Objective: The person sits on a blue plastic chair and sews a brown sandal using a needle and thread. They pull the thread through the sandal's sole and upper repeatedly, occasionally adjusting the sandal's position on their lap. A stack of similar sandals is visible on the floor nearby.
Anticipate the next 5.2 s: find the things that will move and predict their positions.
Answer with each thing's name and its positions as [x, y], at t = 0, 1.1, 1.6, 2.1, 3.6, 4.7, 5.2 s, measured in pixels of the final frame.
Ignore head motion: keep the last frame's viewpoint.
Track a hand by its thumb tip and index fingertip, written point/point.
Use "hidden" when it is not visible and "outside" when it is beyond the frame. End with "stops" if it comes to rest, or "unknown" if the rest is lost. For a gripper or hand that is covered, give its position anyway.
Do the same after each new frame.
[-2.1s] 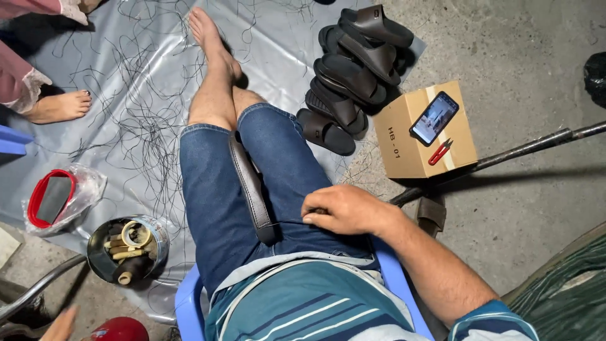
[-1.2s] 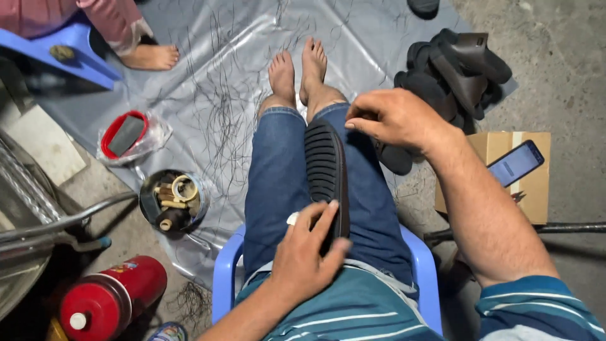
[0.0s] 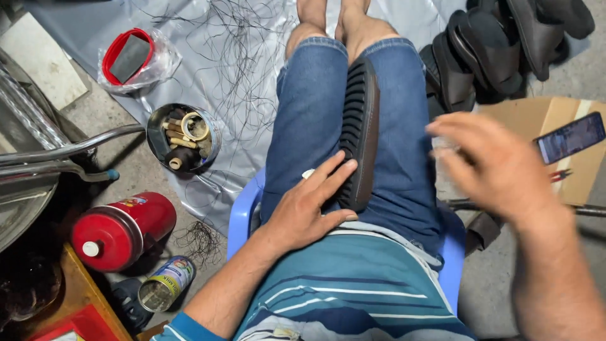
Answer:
sewing awl needle with handle: hidden [412, 227] [374, 198] [369, 190] [376, 191] hidden [403, 179]
black sewing thread: hidden hidden hidden hidden [340, 199] [393, 183] [388, 183]
left hand: [353, 219]/[352, 164] [361, 207]/[361, 162] [350, 209]/[351, 165] [351, 206]/[353, 163] [327, 203]/[333, 197] [349, 202]/[368, 176] [369, 198]/[373, 188]
right hand: [438, 157]/[432, 129] [393, 223]/[383, 220] [403, 212]/[376, 193] [397, 202]/[366, 187] [386, 196]/[377, 188] [442, 214]/[410, 179] [432, 206]/[400, 171]

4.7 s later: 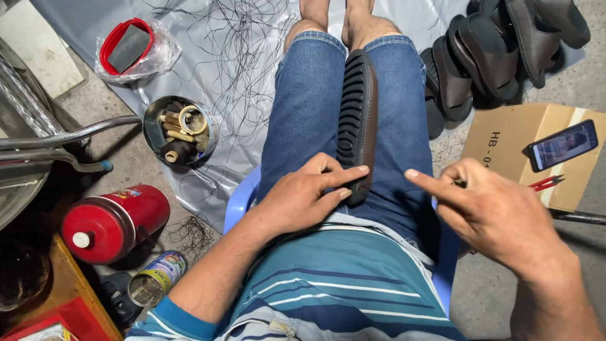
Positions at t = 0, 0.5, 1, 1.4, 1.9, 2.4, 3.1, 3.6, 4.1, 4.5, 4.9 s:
sewing awl needle with handle: hidden [400, 172] [405, 179] [408, 170] [367, 195] [379, 194] [398, 193] [375, 174] [373, 175] [371, 173] [369, 193]
black sewing thread: [390, 177] [385, 176] [375, 182] [376, 173] [354, 192] [495, 158] [369, 195] [373, 201] hidden hidden hidden
left hand: [347, 195]/[366, 169] [366, 191]/[371, 181] [370, 192]/[375, 177] [360, 180]/[365, 173] [350, 201]/[355, 197] [347, 202]/[352, 199] [347, 201]/[352, 199] [346, 201]/[350, 198] [329, 239]/[337, 242] [349, 211]/[348, 174] [310, 192]/[324, 187]
right hand: [438, 209]/[407, 174] [428, 200]/[398, 165] [382, 182]/[380, 173] [393, 183]/[388, 165] [374, 202]/[375, 198] outside [377, 194]/[376, 187] [364, 173]/[365, 170] [361, 171]/[361, 168] [359, 172]/[361, 169] [371, 209]/[367, 191]

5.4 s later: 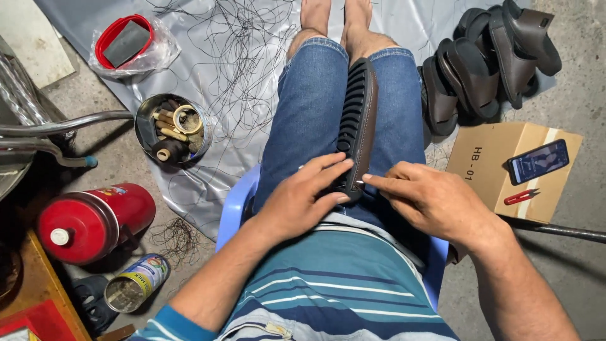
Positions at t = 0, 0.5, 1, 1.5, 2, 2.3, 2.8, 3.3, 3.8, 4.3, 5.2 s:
sewing awl needle with handle: [365, 183] [365, 178] [362, 180] [364, 177] [363, 178] [372, 180] [366, 180] [404, 176] [394, 189] [394, 192] [395, 197]
black sewing thread: hidden hidden hidden hidden hidden hidden hidden [381, 176] [366, 181] [363, 195] [369, 195]
left hand: [341, 195]/[348, 161] [347, 193]/[352, 155] [349, 190]/[354, 154] [352, 186]/[352, 151] [341, 188]/[343, 166] [315, 207]/[319, 205] [345, 192]/[350, 170] [354, 193]/[363, 163] [358, 178]/[364, 174] [350, 193]/[358, 189] [344, 206]/[351, 202]
right hand: [391, 199]/[365, 178] [391, 193]/[367, 180] [386, 195]/[363, 180] [374, 183]/[362, 173] [371, 185]/[362, 175] [387, 189]/[376, 181] [379, 191]/[367, 181] [434, 204]/[403, 172] [381, 198]/[374, 166] [377, 195]/[378, 197] [386, 195]/[381, 184]

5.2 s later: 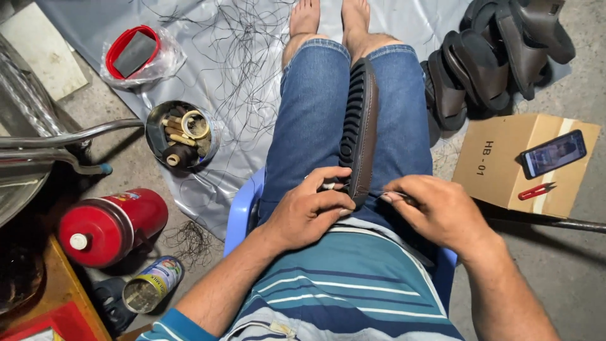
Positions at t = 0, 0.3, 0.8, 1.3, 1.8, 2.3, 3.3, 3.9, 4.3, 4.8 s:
brown sandal with black ribbed sole: [359, 131] [359, 131] [358, 130] [362, 132] [357, 133] [358, 129] [354, 126] [359, 128] [361, 127] [363, 117]
sewing awl needle with handle: [398, 197] [379, 177] [377, 171] [382, 175] [369, 182] [368, 180] [366, 179] [375, 178] [373, 179] [402, 164]
black sewing thread: [371, 196] hidden hidden hidden hidden hidden hidden hidden hidden [391, 165]
left hand: [347, 207]/[353, 204] [340, 207]/[351, 190] [319, 241]/[332, 255] [339, 191]/[354, 174] [283, 163]/[276, 149] [352, 198]/[348, 180] [348, 193]/[352, 181] [318, 202]/[324, 197] [349, 185]/[362, 168] [377, 192]/[380, 166]
right hand: [389, 195]/[384, 185] [373, 176]/[370, 170] [370, 169]/[366, 165] [376, 172]/[371, 167] [396, 203]/[372, 177] [395, 192]/[367, 176] [379, 186]/[364, 174] [386, 187]/[377, 181] [383, 190]/[371, 182] [433, 191]/[400, 160]

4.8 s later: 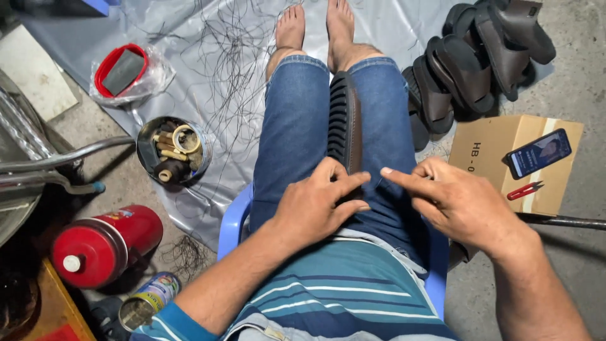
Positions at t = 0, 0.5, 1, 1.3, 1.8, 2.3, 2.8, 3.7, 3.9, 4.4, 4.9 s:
brown sandal with black ribbed sole: [345, 133] [355, 143] [356, 142] [344, 141] [344, 147] [343, 142] [342, 147] [342, 142] [342, 142] [340, 135] [349, 144]
sewing awl needle with handle: [386, 176] [389, 187] [367, 199] [368, 194] [370, 185] [384, 175] [389, 179] [356, 187] [355, 187] [354, 184] [365, 196]
black sewing thread: [376, 177] [359, 183] [354, 199] hidden hidden hidden hidden hidden hidden hidden hidden
left hand: [363, 205]/[365, 179] [352, 189]/[357, 181] [349, 206]/[354, 201] [343, 209]/[346, 203] [322, 206]/[329, 192] [339, 224]/[340, 184] [253, 172]/[261, 189] [341, 202]/[337, 185] [341, 201]/[340, 187] [340, 201]/[342, 189] [305, 214]/[308, 210]
right hand: [419, 201]/[385, 172] [366, 187]/[364, 183] [367, 207]/[372, 206] [601, 121]/[584, 114] [362, 185]/[357, 181] [364, 181]/[360, 174] [401, 199]/[378, 173] [383, 193]/[355, 183] [380, 196]/[355, 185] [359, 188]/[349, 178] [372, 204]/[363, 192]

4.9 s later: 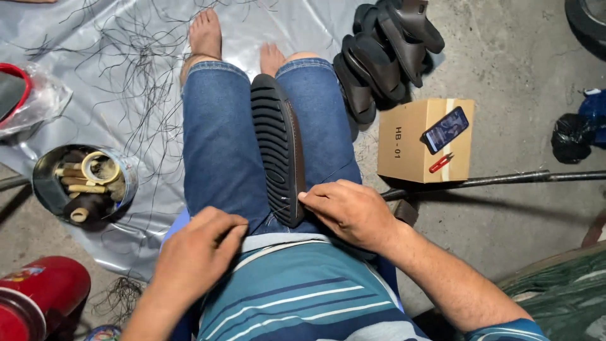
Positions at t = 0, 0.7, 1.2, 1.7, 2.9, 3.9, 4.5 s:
brown sandal with black ribbed sole: [278, 150] [266, 150] stops
sewing awl needle with handle: [303, 200] [285, 199] [324, 180] [321, 205] [328, 176] [298, 197] hidden
black sewing thread: hidden hidden [304, 184] [297, 205] [292, 189] [289, 208] [290, 199]
left hand: [245, 230]/[249, 224] [253, 200]/[242, 187] [260, 206]/[279, 183] [285, 207]/[288, 200] [272, 204]/[276, 190] [280, 221]/[284, 216] [262, 222]/[264, 195]
right hand: [311, 206]/[300, 196] [297, 203]/[285, 199] [351, 204]/[317, 179] [313, 218]/[294, 174] [307, 174]/[307, 188] [302, 206]/[306, 204] [348, 189]/[340, 162]

